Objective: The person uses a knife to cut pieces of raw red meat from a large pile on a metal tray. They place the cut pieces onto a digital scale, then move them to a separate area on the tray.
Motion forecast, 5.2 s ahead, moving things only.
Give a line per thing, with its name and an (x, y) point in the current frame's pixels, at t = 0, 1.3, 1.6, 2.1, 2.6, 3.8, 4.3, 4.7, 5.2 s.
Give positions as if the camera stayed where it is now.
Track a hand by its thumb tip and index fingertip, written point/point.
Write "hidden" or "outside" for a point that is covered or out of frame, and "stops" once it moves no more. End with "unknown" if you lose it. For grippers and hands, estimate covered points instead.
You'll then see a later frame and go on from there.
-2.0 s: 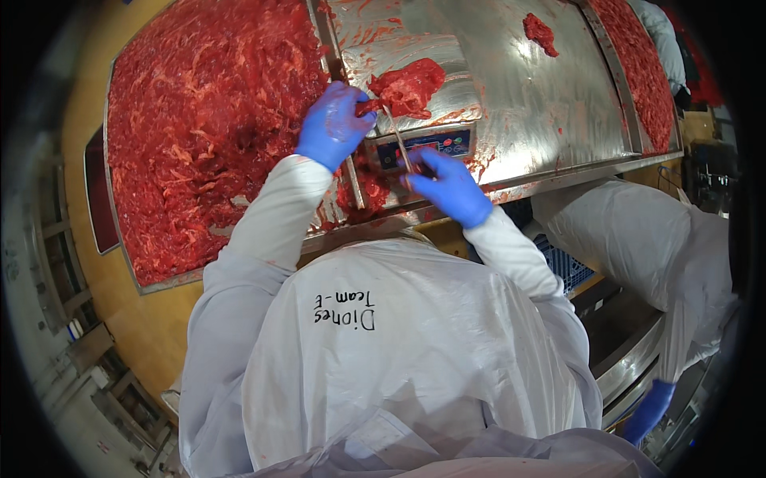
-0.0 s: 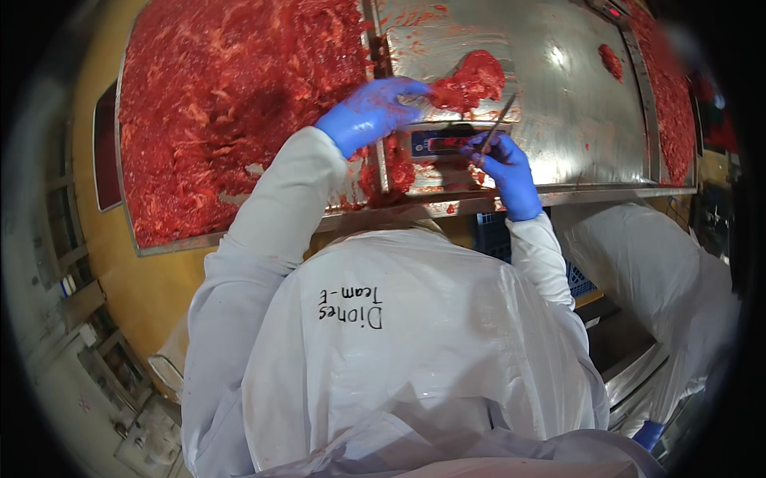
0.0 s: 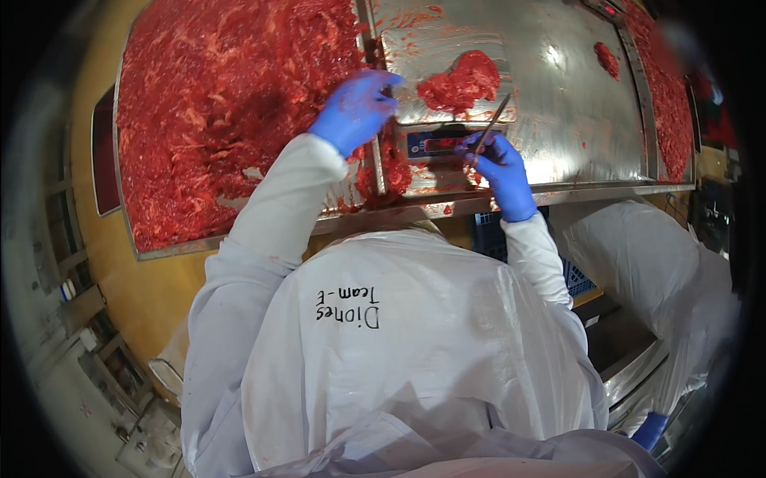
metal scissors: (491, 128) (503, 157) (511, 149) (507, 155) (496, 155) (534, 129) (521, 164) (502, 157) (493, 172)
long flat raw meat slice: hidden hidden hidden (346, 99) (469, 86) (459, 63) (456, 94) stops
small raw meat chunk: hidden hidden hidden hidden hidden hidden hidden (414, 73) (466, 66)
left hand: (396, 102)/(393, 83) (356, 94)/(348, 73) (332, 166)/(343, 159) (349, 107)/(350, 105) (401, 68)/(403, 48) (449, 55)/(446, 44) (343, 173)/(348, 158) (405, 94)/(413, 64) (368, 130)/(368, 104)
right hand: (469, 157)/(471, 146) (490, 166)/(509, 157) (492, 162)/(513, 152) (489, 164)/(509, 154) (485, 172)/(504, 158) (510, 143)/(514, 130) (504, 176)/(510, 165) (491, 174)/(502, 164) (496, 181)/(496, 169)

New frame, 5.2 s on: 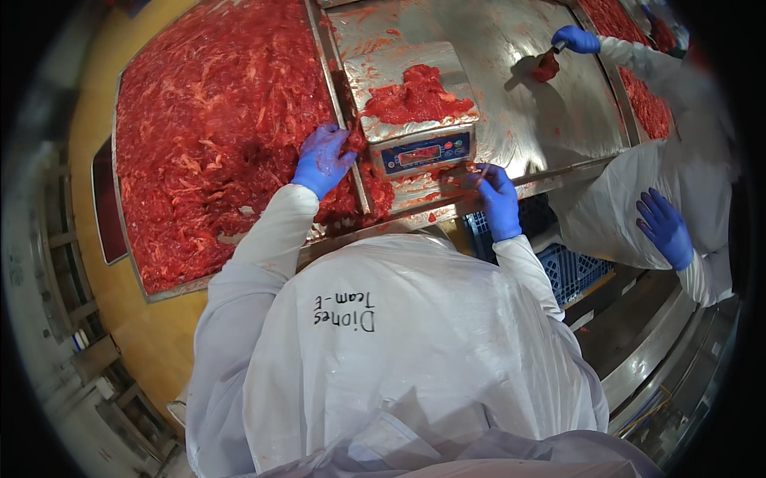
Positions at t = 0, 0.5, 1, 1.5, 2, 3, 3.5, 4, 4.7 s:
metal scissors: (472, 173) (422, 181) (415, 126) (412, 144) (400, 129) (459, 63) (450, 136) (441, 193) (435, 131)
long flat raw meat slice: (418, 105) (418, 105) (428, 102) (421, 101) (421, 102) (432, 100) (480, 88) (523, 110) (523, 110)
thick lobed raw meat piece: hidden hidden hidden hidden hidden hidden hidden (331, 118) (410, 93)
left hand: (348, 155)/(344, 131) (268, 154)/(263, 144) (386, 117)/(384, 109) (368, 124)/(365, 120) (366, 119)/(361, 116) (424, 120)/(419, 70) (308, 155)/(302, 123) (330, 111)/(332, 92) (369, 110)/(366, 99)
right hand: (476, 181)/(474, 170) (432, 209)/(428, 207) (426, 150)/(416, 145) (422, 159)/(410, 160) (413, 144)/(401, 150) (436, 81)/(440, 63) (411, 81)/(440, 58) (436, 200)/(448, 174) (436, 151)/(430, 152)

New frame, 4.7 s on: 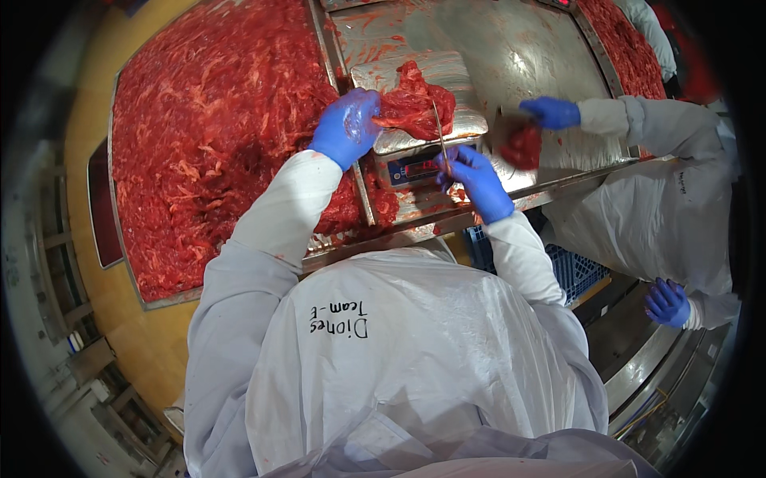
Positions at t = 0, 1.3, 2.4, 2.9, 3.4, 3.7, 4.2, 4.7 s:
metal scissors: (442, 143) (410, 144) (388, 122) (408, 186) (431, 143) (416, 157) (386, 207) (426, 122)
left hand: (374, 121)/(371, 109) (390, 154)/(381, 142) (369, 201)/(362, 194) (332, 205)/(337, 190) (399, 155)/(407, 143) (373, 157)/(375, 144) (328, 154)/(327, 137) (380, 114)/(393, 69)
right hand: (442, 165)/(435, 165) (420, 161)/(410, 166) (390, 123)/(386, 129) (412, 222)/(401, 211) (438, 175)/(430, 166) (432, 179)/(419, 177) (395, 217)/(386, 218) (405, 153)/(398, 133)

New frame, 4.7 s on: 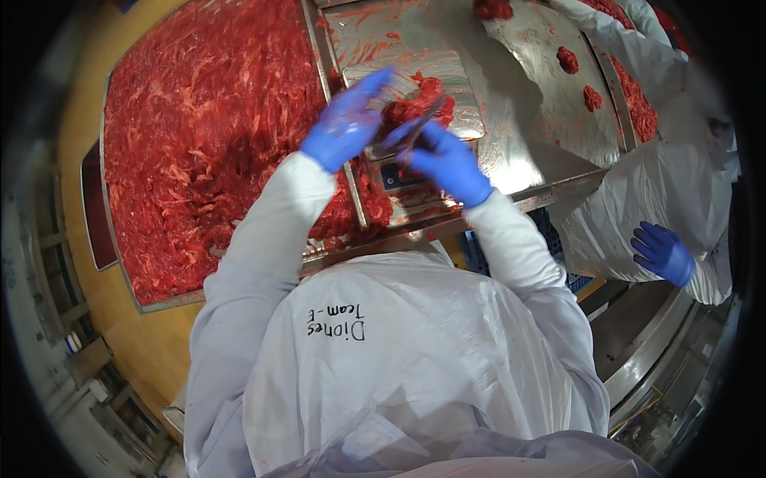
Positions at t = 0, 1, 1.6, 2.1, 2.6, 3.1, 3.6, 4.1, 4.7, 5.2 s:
metal scissors: (421, 127) (489, 169) (474, 176) (458, 192) (452, 186) (455, 184) (441, 181) (407, 151) (382, 175) (472, 167)
thick lobed raw meat piece: (420, 105) (502, 90) (502, 90) (502, 90) (502, 90) (502, 90) (502, 90) (502, 90) (502, 90) hidden
fat-streaked raw meat portion: hidden (420, 108) (423, 108) (423, 108) (423, 108) (423, 108) (423, 108) (428, 105) (510, 88) (510, 88)
left hand: (373, 117)/(387, 70) (399, 110)/(400, 90) (366, 141)/(368, 134) (346, 169)/(337, 159) (383, 115)/(384, 107) (365, 189)/(365, 183) (334, 129)/(324, 107) (370, 145)/(368, 139) (350, 167)/(344, 164) (331, 118)/(320, 82)
right hand: (399, 159)/(392, 138) (472, 182)/(473, 172) (459, 194)/(460, 180) (448, 214)/(449, 196) (446, 209)/(446, 192) (449, 206)/(449, 189) (435, 204)/(431, 189) (413, 168)/(400, 173) (382, 182)/(375, 181) (465, 182)/(465, 175)

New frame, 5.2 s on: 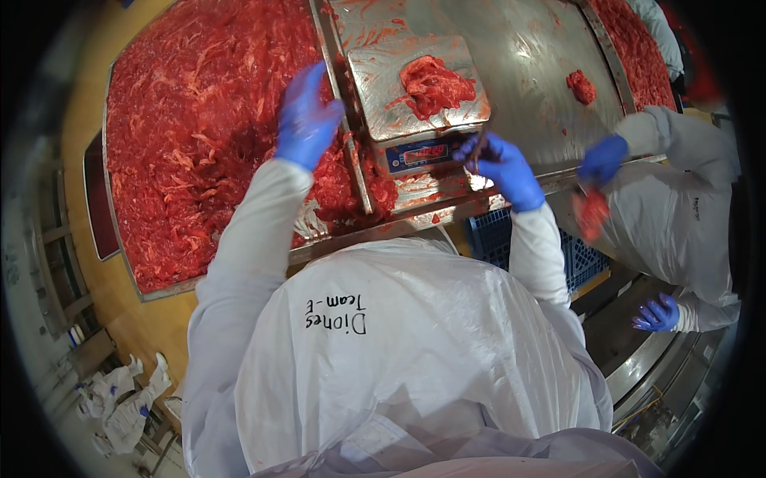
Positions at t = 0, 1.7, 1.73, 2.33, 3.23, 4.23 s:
metal scissors: (478, 149) (442, 169) (441, 168) (418, 170) (432, 179) (490, 169)
ragged raw meat portion: hidden (448, 80) (462, 73) (427, 97) stops
left hand: (335, 100)/(325, 65) (437, 85)/(441, 72) (445, 91)/(450, 76) (351, 185)/(350, 187) (359, 200)/(362, 197) (294, 137)/(293, 119)
right hand: (470, 165)/(470, 158) (443, 189)/(446, 176) (444, 189)/(447, 177) (421, 187)/(418, 170) (435, 198)/(439, 181) (485, 177)/(483, 170)

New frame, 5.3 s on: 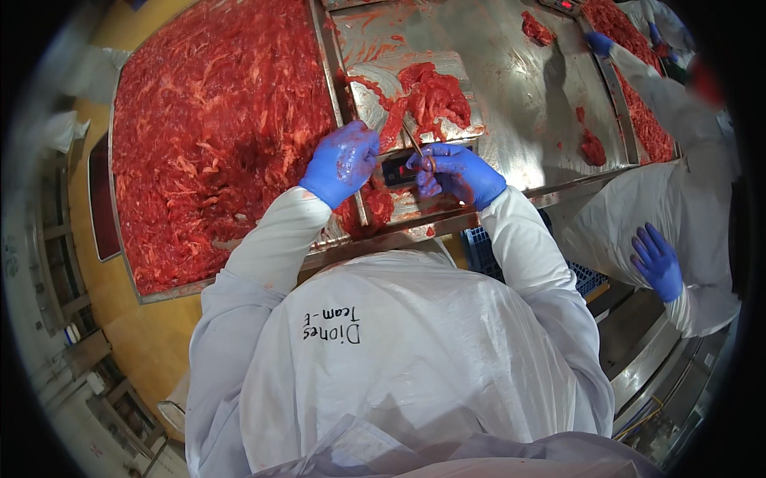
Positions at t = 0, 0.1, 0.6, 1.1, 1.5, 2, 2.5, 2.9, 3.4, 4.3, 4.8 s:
metal scissors: (418, 147) (406, 128) (465, 193) (474, 96) (487, 145) (433, 140) (439, 141) (400, 180) (464, 130) (499, 134) (454, 178)
thin raw meat strip: hidden hidden hidden hidden hidden hidden hidden hidden hidden (312, 173) (422, 109)
left hand: (370, 157)/(371, 152) (368, 164)/(369, 159) (275, 140)/(266, 120) (405, 120)/(407, 94) (305, 145)/(305, 140) (407, 138)/(406, 132) (401, 131)/(400, 124) (353, 149)/(352, 143) (393, 92)/(399, 66) (315, 178)/(310, 173) (386, 103)/(387, 77)
right hand: (421, 153)/(412, 159) (418, 142)/(406, 149) (461, 209)/(456, 198) (449, 125)/(444, 110) (474, 174)/(474, 164) (446, 166)/(435, 161) (456, 164)/(435, 170) (404, 184)/(393, 185) (460, 152)/(454, 141) (484, 142)/(488, 131) (449, 199)/(459, 183)

